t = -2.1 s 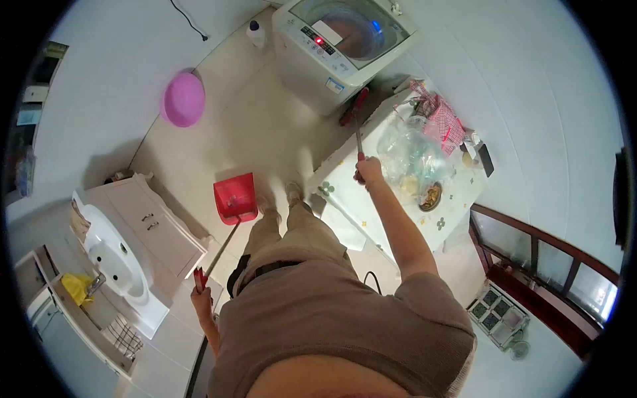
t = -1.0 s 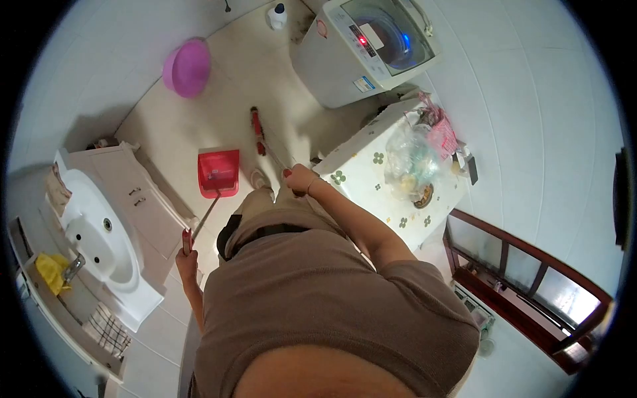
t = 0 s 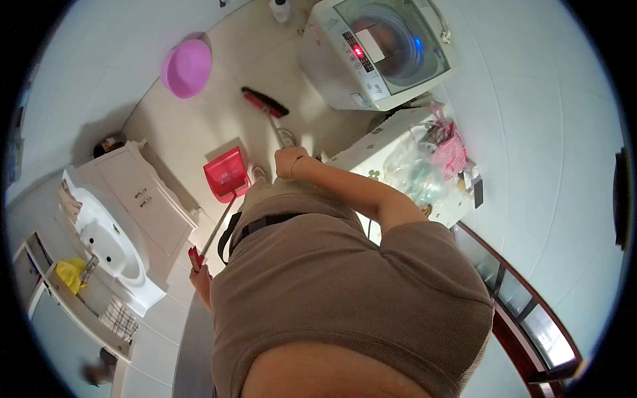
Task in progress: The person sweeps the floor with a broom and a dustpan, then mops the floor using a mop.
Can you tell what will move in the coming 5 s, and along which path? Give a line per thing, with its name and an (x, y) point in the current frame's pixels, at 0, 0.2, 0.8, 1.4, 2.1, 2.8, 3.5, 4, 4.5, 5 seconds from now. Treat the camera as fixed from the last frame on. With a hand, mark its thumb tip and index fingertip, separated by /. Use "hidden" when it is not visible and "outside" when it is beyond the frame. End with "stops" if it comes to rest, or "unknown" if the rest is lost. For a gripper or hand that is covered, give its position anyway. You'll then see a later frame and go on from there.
red broom with metal handle: (275, 127) (265, 129) (260, 71) (233, 127) (223, 19) (169, 124) (156, 131) (130, 119) (100, 151) (138, 148)
red long-handled dustpan: (227, 177) (231, 173) (222, 164) (208, 183) (192, 166) (190, 179) (193, 195) (185, 200) (174, 203) (177, 211)
left hand: (203, 263)/(202, 260) (208, 260)/(207, 254) (203, 255)/(201, 251) (196, 257)/(196, 253) (204, 256)/(205, 254) (220, 254)/(222, 253) (236, 250)/(240, 251) (232, 248)/(236, 248) (223, 252)/(227, 252) (226, 251)/(232, 251)
right hand: (284, 165)/(285, 161) (294, 153)/(296, 152) (264, 112)/(265, 111) (277, 133)/(282, 133) (243, 37)/(246, 35) (190, 93)/(198, 90) (180, 122)/(182, 118) (142, 93)/(147, 91) (107, 137)/(110, 134) (153, 125)/(156, 120)

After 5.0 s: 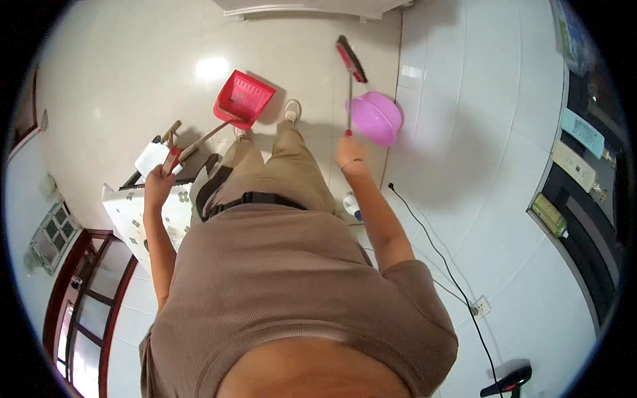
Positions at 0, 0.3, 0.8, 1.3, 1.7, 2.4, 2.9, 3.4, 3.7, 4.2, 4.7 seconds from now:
red broom with metal handle: (350, 95) (322, 97) (280, 54) (230, 105) (187, 100) (204, 112) (257, 139) (254, 137) (205, 137) (243, 141) (203, 140)
red long-handled dustpan: (243, 101) (220, 104) (176, 121) (155, 137) (153, 146) (157, 147) (152, 132) (157, 129) (153, 129) (148, 134) (142, 138)
left hand: (170, 172)/(167, 171) (164, 171)/(163, 165) (146, 194)/(145, 191) (138, 195)/(137, 192) (142, 203)/(142, 197) (138, 208)/(138, 204) (128, 175)/(129, 174) (125, 164)/(127, 160) (125, 159)/(129, 154) (119, 172)/(122, 168) (125, 173)/(126, 169)
right hand: (344, 142)/(346, 143) (347, 151)/(350, 147) (270, 85)/(275, 83) (255, 143)/(261, 139) (225, 129)/(230, 124) (241, 140)/(242, 142) (286, 196)/(289, 190) (263, 176)/(267, 179) (229, 173)/(230, 168) (268, 194)/(273, 190) (222, 179)/(229, 177)

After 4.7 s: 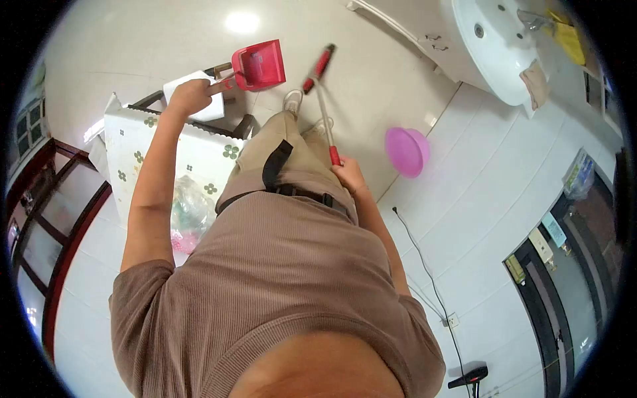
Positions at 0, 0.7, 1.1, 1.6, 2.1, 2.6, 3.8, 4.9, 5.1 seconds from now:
red broom with metal handle: (324, 113) (329, 12) (288, 65) outside (304, 39) outside hidden hidden hidden
red long-handled dustpan: (257, 68) (241, 74) (236, 72) (243, 72) (246, 73) (212, 43) (59, 49) hidden hidden
left hand: (204, 94)/(206, 90) (208, 120)/(205, 119) (220, 119)/(217, 118) (232, 133)/(228, 133) (232, 122)/(229, 125) (200, 109)/(202, 110) (62, 80)/(66, 80) (32, 131)/(35, 130) (26, 145)/(29, 143)
right hand: (333, 162)/(334, 162) (351, 51)/(354, 49) (345, 83)/(343, 78) (304, 6)/(304, 6) (365, 29)/(361, 34) outside unknown

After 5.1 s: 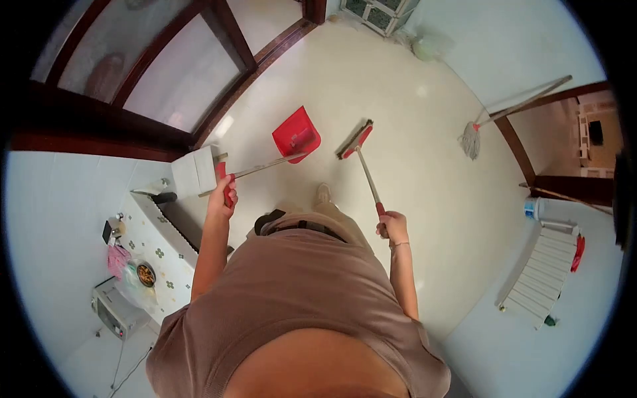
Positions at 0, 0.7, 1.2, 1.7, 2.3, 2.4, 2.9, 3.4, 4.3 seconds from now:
red broom with metal handle: (368, 176) (357, 52) (343, 8) outside outside outside outside outside outside
red long-handled dustpan: (297, 137) (287, 32) outside outside outside outside outside outside outside
left hand: (229, 174)/(231, 175) (252, 61)/(255, 64) outside outside outside outside outside outside outside
right hand: (382, 216)/(380, 214) (395, 76)/(393, 76) (373, 17)/(372, 20) outside outside outside outside outside outside

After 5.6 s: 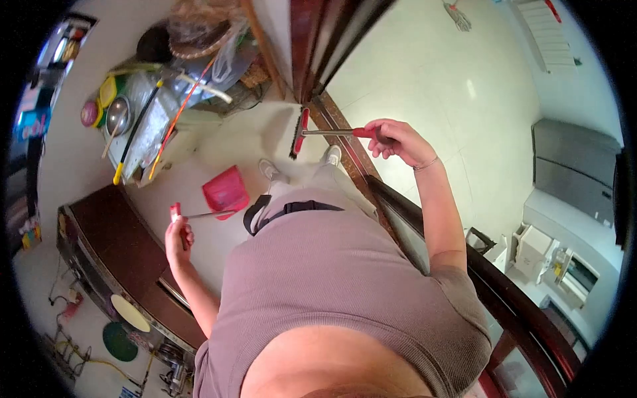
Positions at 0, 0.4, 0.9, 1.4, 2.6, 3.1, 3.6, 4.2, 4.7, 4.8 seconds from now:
red broom with metal handle: (333, 132) (430, 116) (504, 124) (523, 83) (533, 32) (528, 5) outside outside outside outside
red long-handled dustpan: (226, 193) (336, 127) (424, 129) (454, 89) (487, 36) (491, 16) outside outside outside outside
left hand: (179, 214)/(184, 218) (309, 154)/(306, 157) (417, 124)/(412, 125) (450, 108)/(445, 106) (498, 47)/(498, 44) (497, 26)/(500, 26) (515, 3)/(514, 6) outside outside outside
right hand: (381, 124)/(370, 128) (441, 124)/(441, 111) (525, 119)/(529, 123) (536, 76)/(542, 79) (530, 28)/(534, 32) (527, 6)/(533, 9) outside outside outside outside

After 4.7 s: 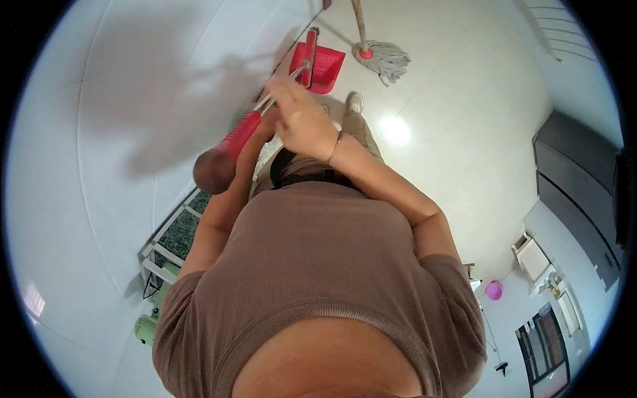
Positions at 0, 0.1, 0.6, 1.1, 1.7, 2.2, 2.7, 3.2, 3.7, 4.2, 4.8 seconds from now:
red broom with metal handle: (267, 101) (269, 90) (265, 58) (252, 42) (258, 37) (285, 43) (305, 16) outside outside outside (601, 151)
red long-handled dustpan: (318, 69) (321, 64) (357, 48) (349, 29) (345, 31) (342, 36) (374, 30) (366, 29) (374, 17) (387, 25) (553, 155)
string mop with wooden handle: (359, 24) (359, 24) (359, 24) (359, 24) (359, 24) outside (455, 31) (442, 133) (455, 126) (465, 112) (561, 171)
left hand: (284, 109)/(284, 97) (289, 94)/(283, 74) (306, 66)/(299, 41) (311, 50)/(293, 26) (302, 48)/(289, 29) (309, 51)/(302, 34) (327, 29)/(321, 18) (328, 20)/(329, 9) outside (327, 5)/outside unknown
right hand: (282, 117)/(271, 83) (296, 98)/(285, 65) (299, 74)/(292, 39) (293, 60)/(294, 34) (293, 58)/(292, 33) outside (445, 29)/(447, 23) (446, 133)/(453, 136) (450, 113)/(457, 115) (458, 95)/(459, 97) (559, 173)/(558, 169)

